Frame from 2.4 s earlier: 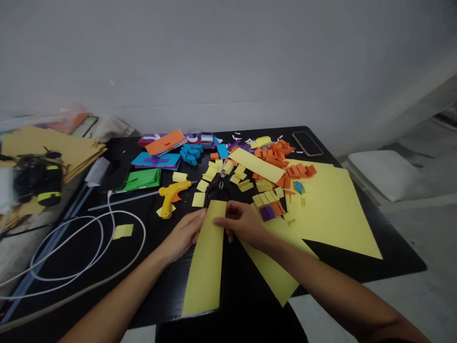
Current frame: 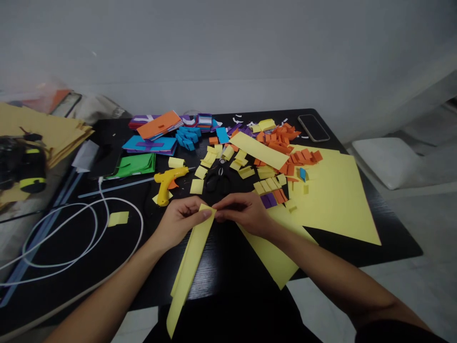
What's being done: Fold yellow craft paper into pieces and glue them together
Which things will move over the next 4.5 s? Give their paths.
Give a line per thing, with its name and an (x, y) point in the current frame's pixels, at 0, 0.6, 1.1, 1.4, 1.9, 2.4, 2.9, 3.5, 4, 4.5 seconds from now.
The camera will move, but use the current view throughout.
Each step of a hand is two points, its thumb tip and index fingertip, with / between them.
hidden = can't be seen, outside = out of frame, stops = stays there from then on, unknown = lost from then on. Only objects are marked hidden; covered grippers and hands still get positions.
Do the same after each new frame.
yellow paper strip: (191, 260) (190, 261) (188, 261) (187, 261) (187, 262) (190, 260) (197, 257) (199, 240) (200, 234) (220, 192)
left hand: (213, 210)/(210, 219) (214, 211)/(209, 219) (213, 211)/(209, 219) (214, 211)/(209, 218) (214, 211)/(209, 219) (217, 210)/(207, 220) (210, 202)/(210, 213) (213, 204)/(210, 214) (218, 213)/(208, 219) (208, 204)/(203, 209)
right hand: (214, 215)/(212, 207) (215, 217)/(213, 209) (213, 217)/(213, 210) (212, 216)/(213, 210) (213, 216)/(213, 210) (213, 210)/(217, 214) (215, 206)/(219, 210) (221, 195)/(225, 200) (217, 200)/(220, 197) (238, 175)/(241, 175)

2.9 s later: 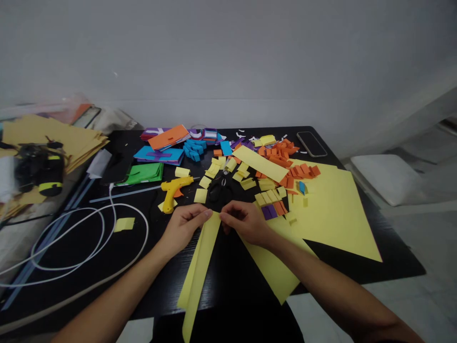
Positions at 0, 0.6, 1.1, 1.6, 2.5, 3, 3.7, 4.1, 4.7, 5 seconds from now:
yellow paper strip: (200, 266) (203, 248) (203, 242) (224, 202) (229, 255) (232, 255) (240, 258) (241, 257) (245, 259) (244, 257)
left hand: (214, 211)/(213, 222) (217, 213)/(214, 223) (221, 222)/(211, 229) (212, 213)/(207, 218) (220, 217)/(212, 227) (222, 218)/(215, 228) (216, 221)/(217, 213) (217, 222)/(219, 215) stops
right hand: (218, 216)/(222, 220) (225, 205)/(228, 210) (221, 209)/(223, 207) (241, 186)/(243, 187) (219, 215)/(221, 214) (219, 214)/(223, 215) (220, 216)/(222, 220) stops

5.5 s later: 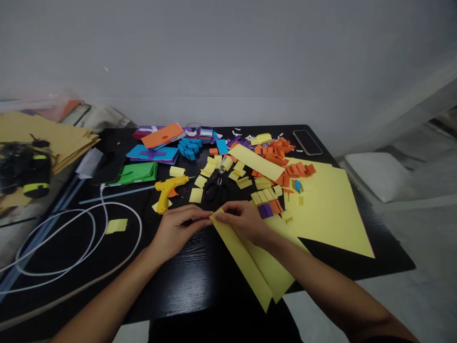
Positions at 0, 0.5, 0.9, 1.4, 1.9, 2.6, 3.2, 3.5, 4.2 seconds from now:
yellow paper strip: (241, 257) (241, 255) (241, 256) (239, 256) (236, 257) (235, 248) (207, 230) (199, 237) (198, 236)
left hand: (211, 221)/(215, 215) (211, 220)/(215, 215) (211, 221)/(215, 216) (209, 214)/(210, 215) (210, 216)/(207, 227) (205, 211)/(201, 223) (182, 215)/(179, 226) (169, 234)/(172, 235) (184, 249)/(192, 241)
right hand: (214, 215)/(215, 220) (214, 215)/(215, 220) (214, 216)/(215, 220) (214, 215)/(216, 220) (214, 212)/(215, 219) (211, 219)/(211, 225) (214, 232)/(217, 236) (212, 233)/(209, 229) (211, 242)/(209, 246)

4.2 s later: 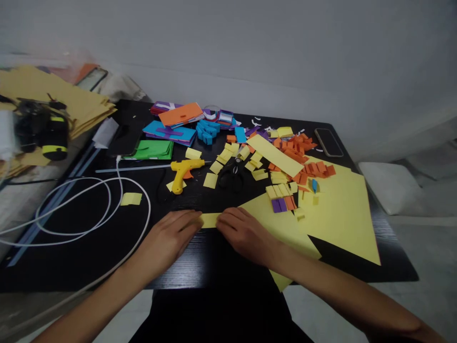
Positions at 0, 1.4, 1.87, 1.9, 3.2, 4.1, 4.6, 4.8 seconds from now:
left hand: (195, 230)/(203, 224) (195, 226)/(204, 227) (193, 225)/(205, 222) (193, 225)/(205, 222) (193, 229)/(209, 218) (193, 228)/(208, 219) (180, 234)/(194, 221) (172, 236)/(185, 222)
right hand: (222, 228)/(219, 231) (222, 230)/(220, 236) (223, 228)/(212, 221) (223, 228)/(212, 221) (235, 228)/(233, 214) (219, 239)/(217, 216) (210, 246)/(214, 217) (210, 245)/(214, 217)

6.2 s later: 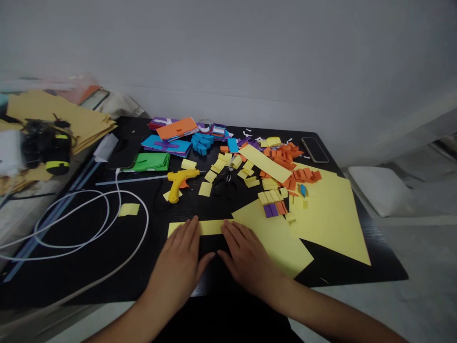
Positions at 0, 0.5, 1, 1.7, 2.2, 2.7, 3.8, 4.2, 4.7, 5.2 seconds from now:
yellow paper strip: (208, 228) (208, 229) (203, 229) (205, 228) (197, 229) (203, 227) (203, 226) (186, 217) (220, 197) (222, 212)
left hand: (212, 249)/(202, 225) (211, 254)/(208, 227) (184, 258)/(178, 226) (187, 258)/(177, 227) (187, 250)/(183, 225) (200, 248)/(193, 223) (181, 246)/(186, 226) (164, 194)/(167, 177) (226, 197)/(224, 190) (228, 207)/(224, 208)
right hand: (221, 249)/(221, 227) (225, 245)/(219, 228) (224, 246)/(216, 227) (228, 242)/(234, 221) (207, 245)/(205, 225) (226, 241)/(222, 223) (227, 230)/(221, 226) (229, 223)/(232, 226) (223, 211)/(223, 207) (224, 207)/(225, 207)

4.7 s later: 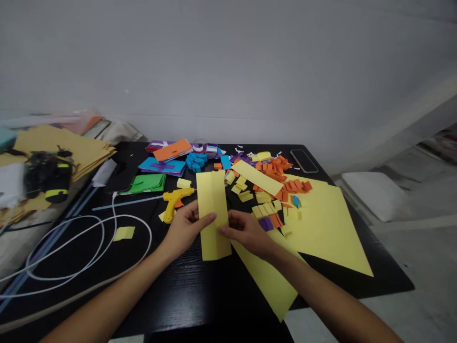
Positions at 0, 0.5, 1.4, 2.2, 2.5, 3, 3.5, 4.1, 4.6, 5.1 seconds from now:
yellow paper strip: (214, 214) (217, 229) (217, 227) (218, 226) (218, 225) (217, 224) (220, 226) (212, 220) (214, 228) (220, 235)
left hand: (219, 214)/(218, 207) (222, 224)/(219, 225) (222, 224)/(219, 221) (220, 222)/(217, 220) (219, 223)/(213, 210) (220, 229)/(218, 209) (219, 232)/(220, 213) (210, 218)/(207, 214) (209, 226)/(204, 213) (217, 245)/(213, 248)
right hand: (217, 229)/(217, 224) (219, 224)/(221, 224) (219, 224)/(222, 226) (219, 228)/(221, 221) (220, 224)/(223, 218) (221, 229)/(222, 218) (225, 233)/(223, 212) (226, 220)/(226, 209) (224, 221)/(225, 216) (230, 218)/(229, 213)

